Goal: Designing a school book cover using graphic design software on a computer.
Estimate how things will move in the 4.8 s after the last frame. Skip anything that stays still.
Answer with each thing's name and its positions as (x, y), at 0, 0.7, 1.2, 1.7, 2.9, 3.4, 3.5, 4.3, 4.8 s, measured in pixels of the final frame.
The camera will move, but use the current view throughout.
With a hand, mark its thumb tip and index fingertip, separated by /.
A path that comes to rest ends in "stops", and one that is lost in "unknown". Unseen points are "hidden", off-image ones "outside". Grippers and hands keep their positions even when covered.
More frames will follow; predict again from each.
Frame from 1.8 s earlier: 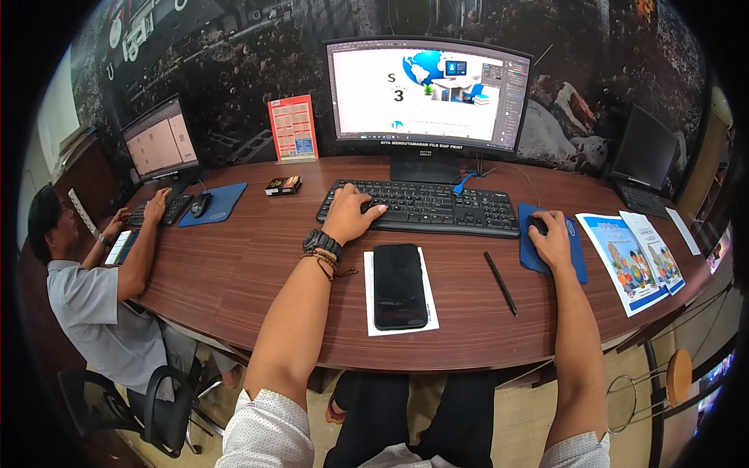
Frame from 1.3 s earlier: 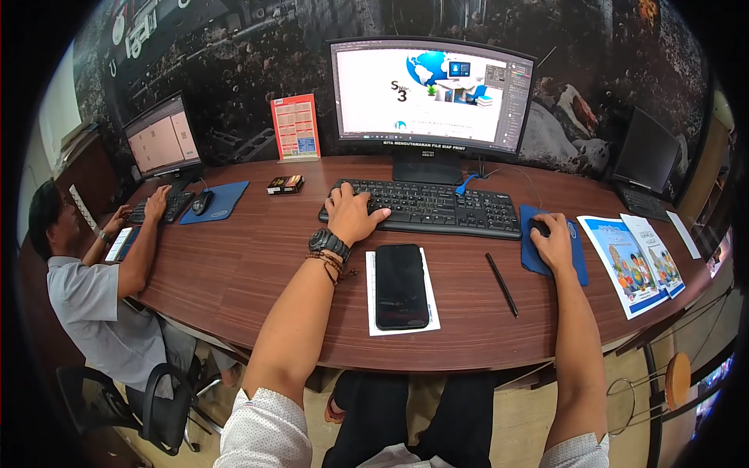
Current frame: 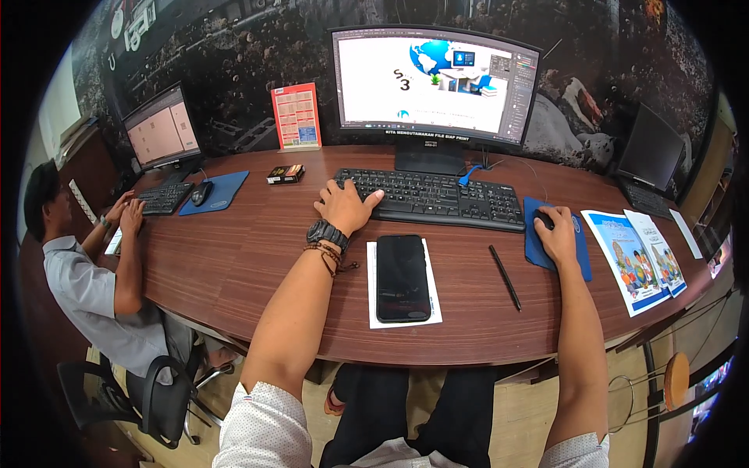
left hand: (380, 193)/(347, 185) (371, 190)/(340, 196) (372, 191)/(342, 197) (372, 192)/(342, 197) (372, 191)/(343, 198) (380, 195)/(364, 189) (384, 197)/(373, 193) (382, 197)/(358, 185) (397, 197)/(370, 184)

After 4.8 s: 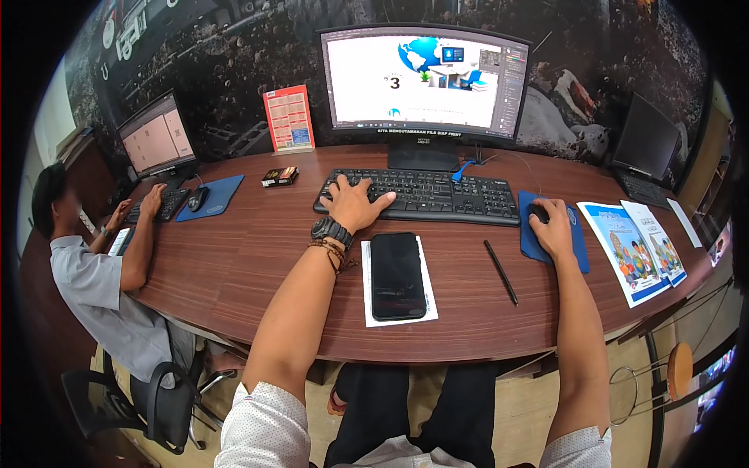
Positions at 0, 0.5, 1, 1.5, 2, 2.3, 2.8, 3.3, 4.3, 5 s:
left hand: (391, 195)/(364, 183) (373, 188)/(341, 176) (373, 190)/(343, 181) (372, 190)/(340, 183) (364, 187)/(331, 195) (365, 187)/(334, 198) (365, 188)/(334, 197) (364, 194)/(338, 193) (364, 198)/(343, 190) (372, 193)/(344, 188)

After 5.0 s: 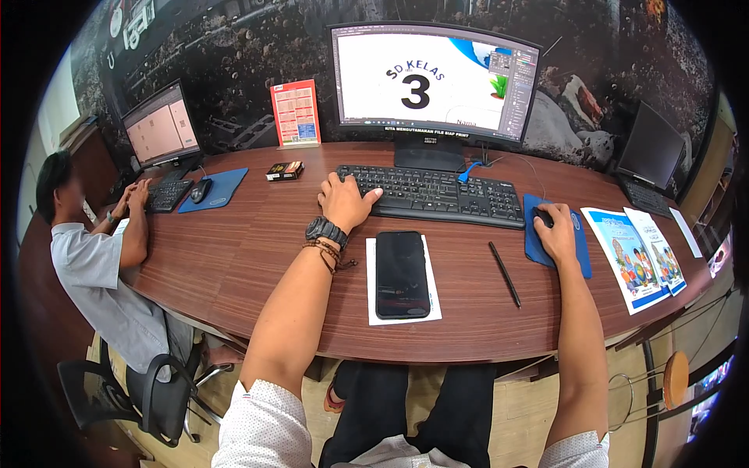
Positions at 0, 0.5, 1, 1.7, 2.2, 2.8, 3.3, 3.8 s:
left hand: (378, 191)/(350, 185) (379, 192)/(350, 185) (401, 193)/(374, 183) (370, 184)/(338, 191) (371, 185)/(340, 193) (371, 185)/(339, 192) (370, 185)/(340, 193) (370, 186)/(336, 187)

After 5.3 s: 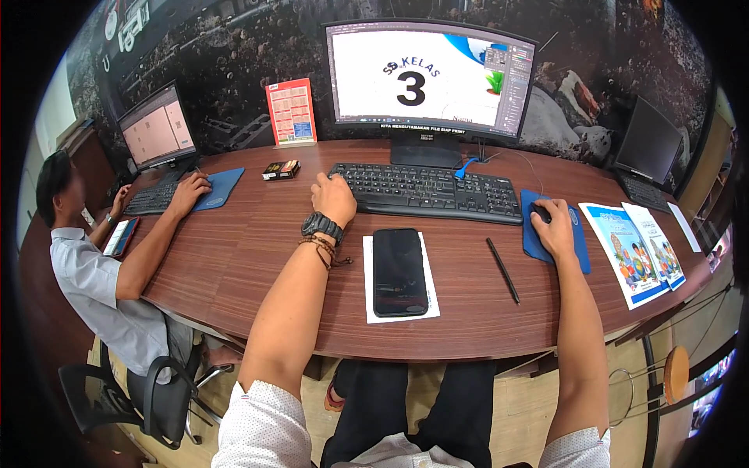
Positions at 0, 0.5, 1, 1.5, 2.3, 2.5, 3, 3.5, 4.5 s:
left hand: (342, 195)/(337, 186) (384, 186)/(363, 178) (375, 184)/(338, 188) (379, 185)/(353, 178) (381, 191)/(355, 173) (383, 195)/(360, 181) (388, 193)/(373, 176) (383, 192)/(357, 172) (383, 193)/(366, 188)

